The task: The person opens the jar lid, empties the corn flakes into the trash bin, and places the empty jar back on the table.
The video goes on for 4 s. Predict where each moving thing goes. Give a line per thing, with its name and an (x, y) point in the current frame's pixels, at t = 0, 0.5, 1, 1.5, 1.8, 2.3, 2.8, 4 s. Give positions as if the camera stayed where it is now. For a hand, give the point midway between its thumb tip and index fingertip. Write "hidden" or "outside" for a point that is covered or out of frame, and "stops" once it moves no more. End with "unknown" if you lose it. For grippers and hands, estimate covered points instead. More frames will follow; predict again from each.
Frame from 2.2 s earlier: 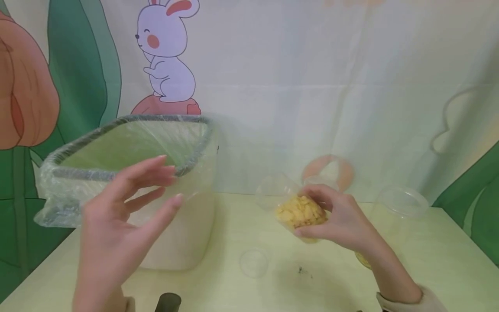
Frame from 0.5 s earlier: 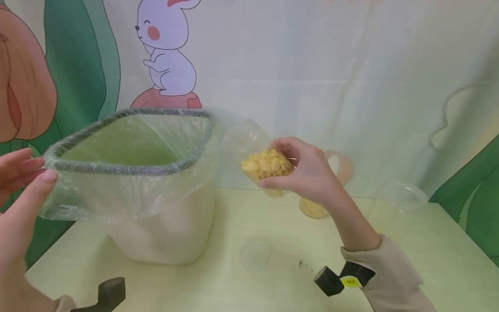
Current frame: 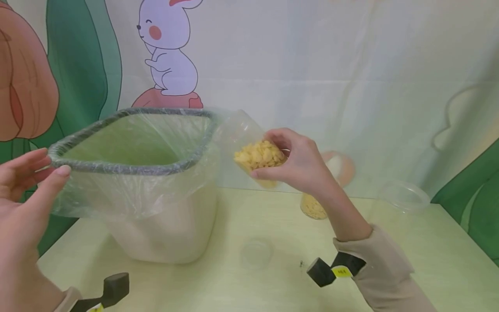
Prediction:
slim clear plastic jar: (251, 149) (244, 141) (236, 133) (232, 127) (226, 124) (218, 119) (208, 114) (188, 117)
right hand: (258, 156) (251, 148) (245, 142) (240, 137) (237, 132) (230, 128) (224, 121) (213, 115)

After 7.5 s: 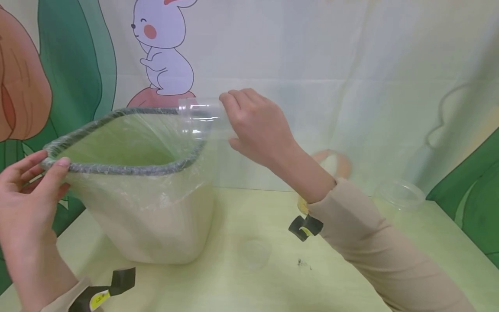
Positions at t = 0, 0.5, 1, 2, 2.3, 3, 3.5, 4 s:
slim clear plastic jar: (209, 120) (223, 124) (235, 132) (256, 151) (261, 158) (273, 176) (279, 188) (282, 199)
right hand: (234, 115) (243, 128) (253, 137) (272, 157) (277, 163) (282, 183) (284, 194) (285, 204)

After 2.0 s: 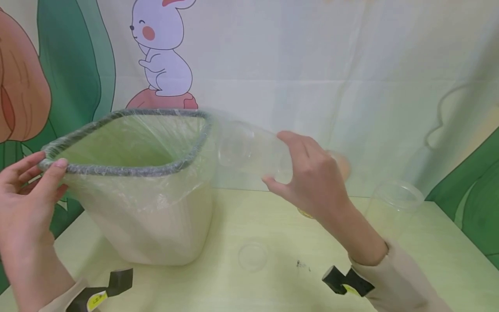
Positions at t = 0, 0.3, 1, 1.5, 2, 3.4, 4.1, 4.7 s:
slim clear plastic jar: (253, 151) (259, 158) (271, 176) (277, 188) (280, 199) (282, 217) (284, 224) (284, 228)
right hand: (270, 157) (274, 164) (280, 183) (282, 194) (283, 205) (282, 220) (283, 222) (281, 227)

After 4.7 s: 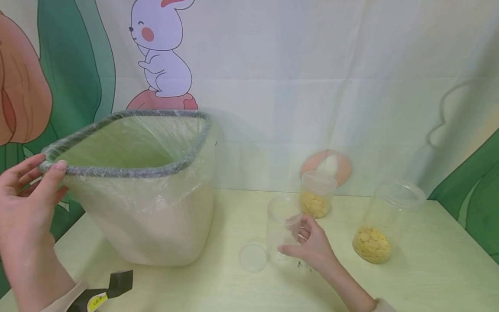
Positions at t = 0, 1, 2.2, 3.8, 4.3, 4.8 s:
slim clear plastic jar: (285, 228) (283, 234) (279, 237) (284, 243) stops
left hand: (68, 159) (68, 158) (68, 160) (40, 156) unknown
right hand: (282, 227) (282, 232) (278, 236) (296, 217) (311, 205) (322, 198)

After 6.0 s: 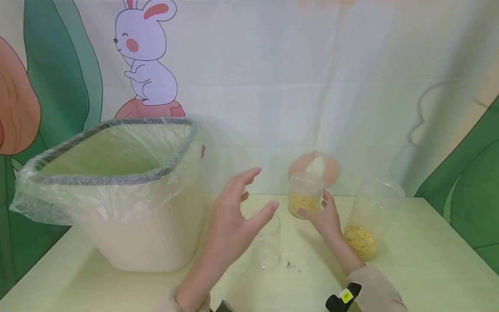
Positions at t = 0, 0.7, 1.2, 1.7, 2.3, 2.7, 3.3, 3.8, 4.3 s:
short clear jar of corn flakes: hidden (305, 196) (305, 196) (306, 197) (303, 196) (305, 197) (310, 202) stops
wide frosted plastic lid: hidden (306, 182) (307, 182) (307, 182) (302, 180) (301, 179) (302, 186) (300, 189) (299, 191)
left hand: (267, 183) (275, 187) (276, 188) (278, 187) (282, 181) (283, 178) (290, 184) (292, 187) (293, 188)

